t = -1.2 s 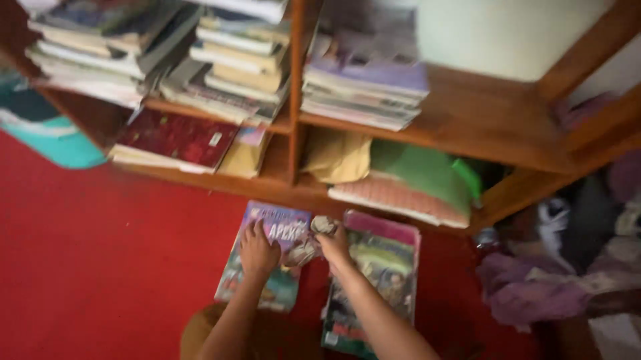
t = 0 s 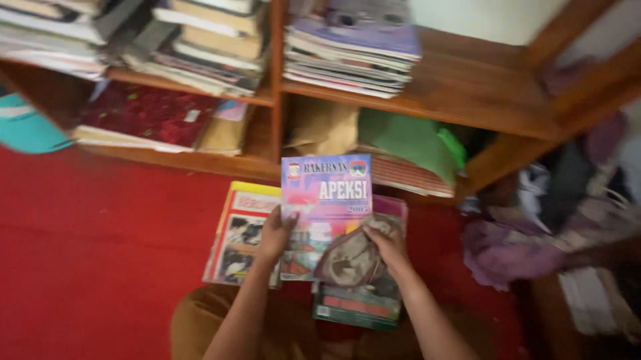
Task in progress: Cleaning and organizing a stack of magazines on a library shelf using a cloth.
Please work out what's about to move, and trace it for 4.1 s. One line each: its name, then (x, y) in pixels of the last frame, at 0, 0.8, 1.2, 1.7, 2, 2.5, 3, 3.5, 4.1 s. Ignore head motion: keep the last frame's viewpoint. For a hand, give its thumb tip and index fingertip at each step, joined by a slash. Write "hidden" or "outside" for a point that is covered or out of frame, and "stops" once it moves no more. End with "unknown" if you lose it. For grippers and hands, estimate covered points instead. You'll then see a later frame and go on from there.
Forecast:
purple APEKSI magazine with blue and yellow back cover: (325, 218) (362, 258) stops
grey-brown cleaning cloth: (356, 255) (375, 247) (338, 215) (399, 221) (346, 230) (396, 234) (346, 277) (365, 248) (382, 276)
left hand: (298, 215)/(292, 205) (331, 252)/(328, 236) (328, 250)/(327, 242) (328, 249)/(329, 235) (326, 249)/(327, 234) (327, 248)/(328, 235) (327, 248)/(327, 232) (330, 246)/(326, 237) (330, 249)/(326, 238)
right hand: (364, 227)/(369, 220) (363, 262)/(383, 238) (334, 231)/(342, 206) (380, 227)/(400, 204) (342, 249)/(348, 222) (383, 240)/(396, 216) (345, 304)/(349, 268) (355, 254)/(374, 226) (381, 282)/(400, 258)

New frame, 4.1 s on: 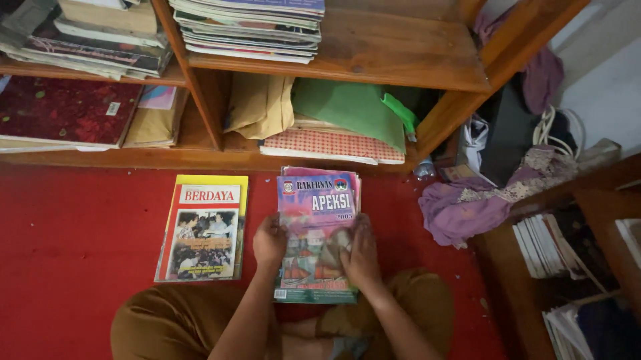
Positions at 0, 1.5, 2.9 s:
grey-brown cleaning cloth: (342, 246) (314, 255) (324, 245)
left hand: (285, 228)/(280, 218) (285, 222)/(274, 207) (282, 217)/(278, 203)
right hand: (341, 252)/(357, 226) (315, 265)/(320, 241) (330, 254)/(338, 226)

